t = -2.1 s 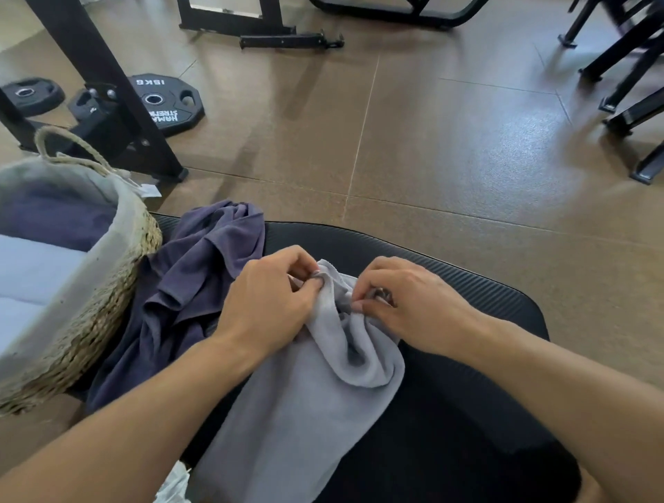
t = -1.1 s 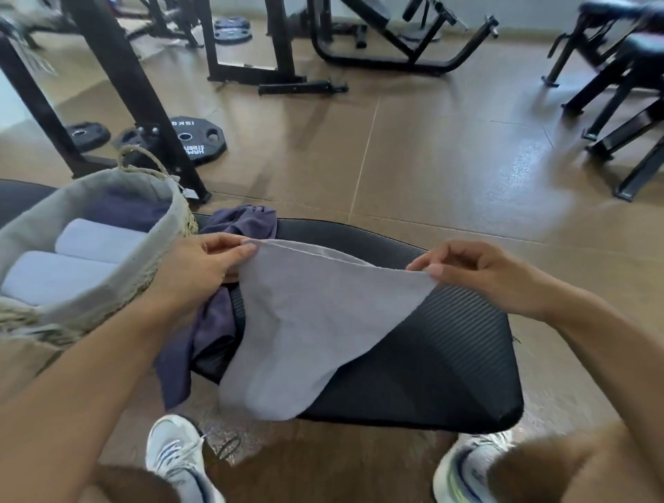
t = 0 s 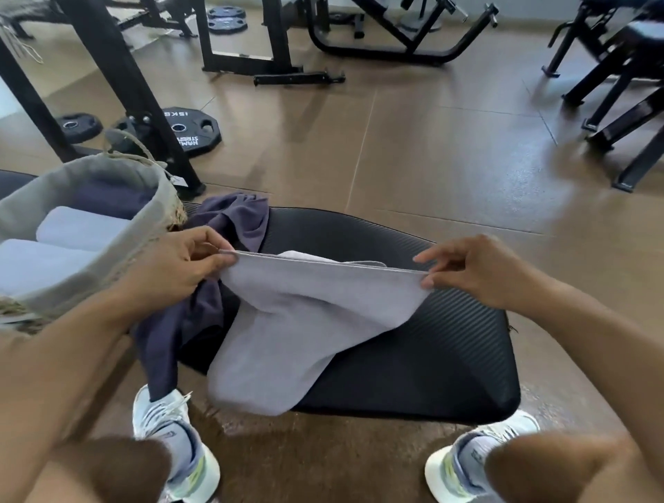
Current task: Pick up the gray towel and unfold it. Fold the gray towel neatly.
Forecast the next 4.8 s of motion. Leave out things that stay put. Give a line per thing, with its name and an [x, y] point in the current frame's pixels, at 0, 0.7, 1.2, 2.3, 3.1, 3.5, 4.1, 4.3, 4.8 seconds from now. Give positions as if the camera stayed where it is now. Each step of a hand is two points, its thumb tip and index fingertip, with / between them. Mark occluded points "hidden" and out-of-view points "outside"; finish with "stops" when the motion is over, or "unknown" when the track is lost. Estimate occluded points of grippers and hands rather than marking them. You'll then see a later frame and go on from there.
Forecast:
gray towel: [301, 322] [312, 322] [349, 322] [375, 269] [366, 317] [361, 322] [368, 322] stops
left hand: [234, 257]/[233, 257] [251, 274]/[248, 267] [254, 257]/[246, 262] [280, 298]/[281, 296] [331, 290]/[332, 259] [332, 260]/[321, 228] [317, 241]/[306, 227] [320, 236]/[305, 205] [324, 227]/[325, 199]
right hand: [420, 284]/[417, 271] [426, 256]/[429, 246] [482, 236]/[468, 249] [467, 313]/[472, 321] [405, 290]/[395, 265] [386, 284]/[395, 251] [383, 273]/[393, 249] stops

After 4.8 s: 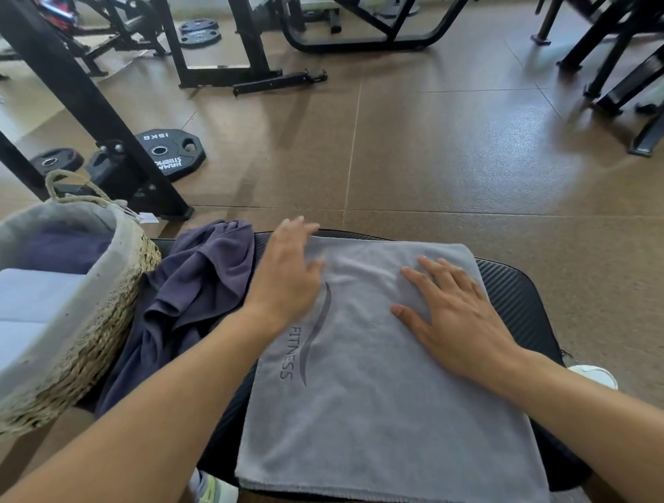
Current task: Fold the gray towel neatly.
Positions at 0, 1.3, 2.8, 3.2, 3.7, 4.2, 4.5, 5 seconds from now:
gray towel: [384, 363] [382, 368] [383, 350] [372, 363] [363, 349] [391, 312] [388, 326] [355, 353]
left hand: [319, 253]/[315, 219] [363, 301]/[356, 252] [374, 455]/[407, 400] outside/[446, 431] [449, 418]/[391, 448] [418, 370]/[375, 392] [336, 372]/[304, 380] [282, 362]/[245, 405]
right hand: [396, 302]/[403, 263] [381, 350]/[386, 281] [485, 410]/[483, 407] [450, 428]/[445, 414] [446, 252]/[458, 234] [503, 244]/[520, 250] [543, 337]/[539, 335] [503, 388]/[498, 380]

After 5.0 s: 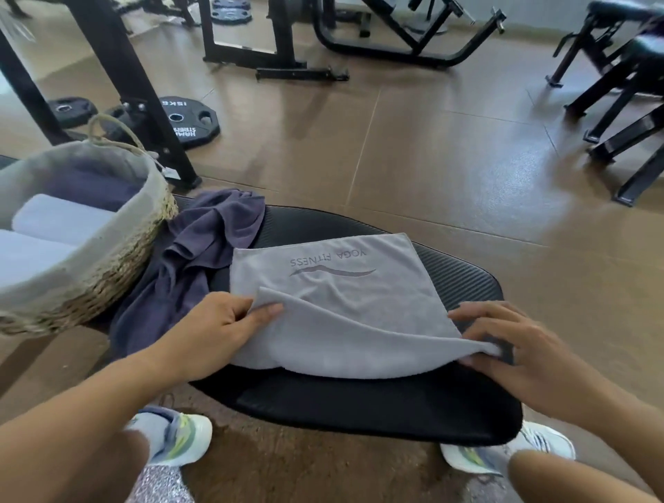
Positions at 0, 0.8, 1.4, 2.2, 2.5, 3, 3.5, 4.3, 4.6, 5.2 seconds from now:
gray towel: [342, 309] [390, 329] [388, 325] [389, 323] [388, 349] [385, 280] [378, 284] [372, 311] stops
left hand: [282, 304]/[244, 337] [300, 278]/[292, 292] [301, 267]/[292, 267] [307, 266]/[296, 266] [284, 319]/[288, 304] [290, 245]/[289, 244] [270, 304]/[283, 293] [296, 257]/[297, 252] [277, 250]/[281, 244] [342, 294]/[315, 241]
right hand: [458, 355]/[455, 349] [487, 304]/[497, 311] [477, 298]/[483, 295] [469, 285]/[462, 280] [481, 307]/[465, 304] [478, 248]/[493, 247] [479, 343]/[483, 321] [423, 325]/[415, 287] [419, 355]/[413, 284] [404, 312]/[408, 262]

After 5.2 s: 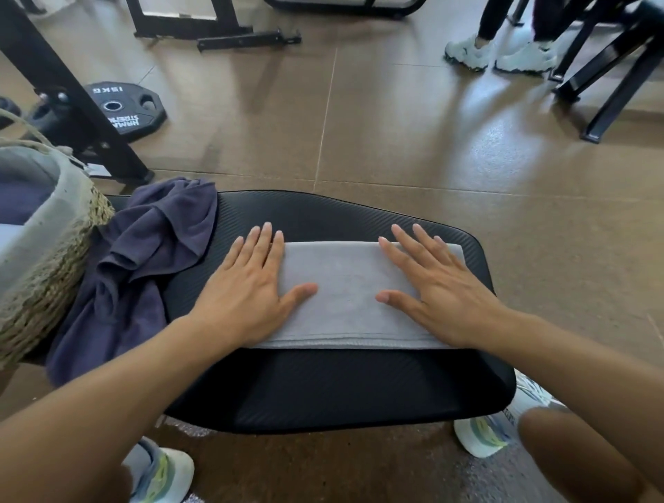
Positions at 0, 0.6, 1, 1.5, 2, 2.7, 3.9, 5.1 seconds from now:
gray towel: [351, 295] [350, 295] [349, 296] [358, 294] [363, 291] [340, 296] [328, 298] [347, 342]
left hand: [312, 282]/[277, 226] [341, 278]/[340, 235] [339, 287]/[332, 238] [340, 301]/[320, 239] [343, 303]/[320, 237] [279, 244]/[286, 229] [321, 324]/[302, 243] [319, 294]/[301, 290]
right hand: [382, 291]/[381, 235] [338, 295]/[345, 236] [345, 299]/[350, 241] [421, 272]/[446, 257] [433, 275]/[439, 272] [320, 248]/[325, 232] [305, 306]/[306, 235] [371, 335]/[390, 308]

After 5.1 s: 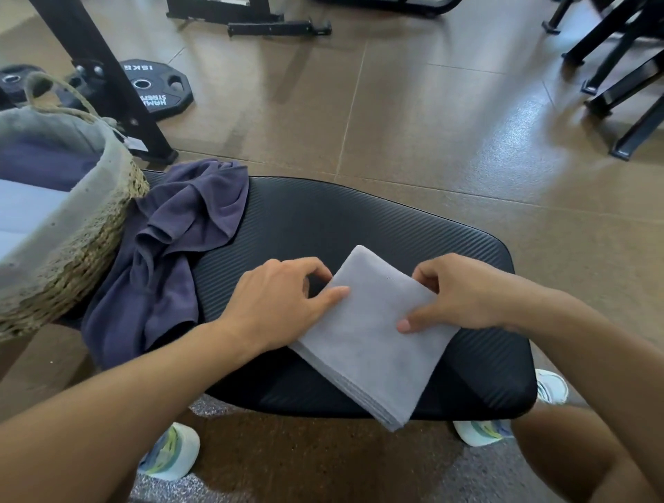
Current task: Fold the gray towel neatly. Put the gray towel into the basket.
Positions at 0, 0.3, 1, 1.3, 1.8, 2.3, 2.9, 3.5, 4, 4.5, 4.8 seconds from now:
gray towel: [371, 334] [370, 296] [354, 276] [358, 289] [358, 295] [360, 296] [357, 312] [314, 317] [249, 260] [2, 174] [47, 217]
left hand: [347, 284]/[329, 279] [334, 286]/[339, 259] [301, 270]/[307, 254] [294, 275]/[312, 278] [348, 307]/[333, 275] [348, 306]/[322, 285] [342, 255]/[325, 258] [262, 288]/[251, 284] [97, 224]/[115, 209] outside outside
right hand: [396, 330]/[415, 305] [395, 277]/[393, 244] [395, 264]/[386, 248] [420, 287]/[390, 284] [382, 313]/[379, 245] [382, 305]/[404, 291] [330, 283]/[329, 208] [272, 291]/[247, 276] [185, 238]/[160, 201] outside outside

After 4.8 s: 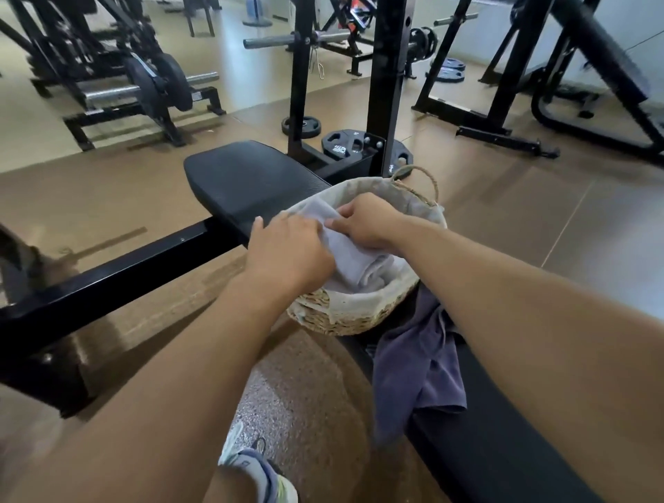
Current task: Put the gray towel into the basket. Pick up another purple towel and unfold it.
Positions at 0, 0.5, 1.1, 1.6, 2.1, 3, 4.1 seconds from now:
gray towel: [342, 244] [340, 244] [314, 228] stops
purple towel: [417, 363] [417, 363] [445, 332] [564, 423] [615, 490] [646, 493] [625, 491]
left hand: [317, 238]/[318, 231] [323, 252]/[328, 241] [389, 239]/[398, 221] [490, 438]/[491, 404] [464, 341]/[456, 344] outside [546, 443]/[540, 432]
right hand: [325, 220]/[341, 233] [352, 263]/[356, 244] [419, 349]/[415, 327] outside/[520, 434] [642, 438]/[658, 420] outside outside

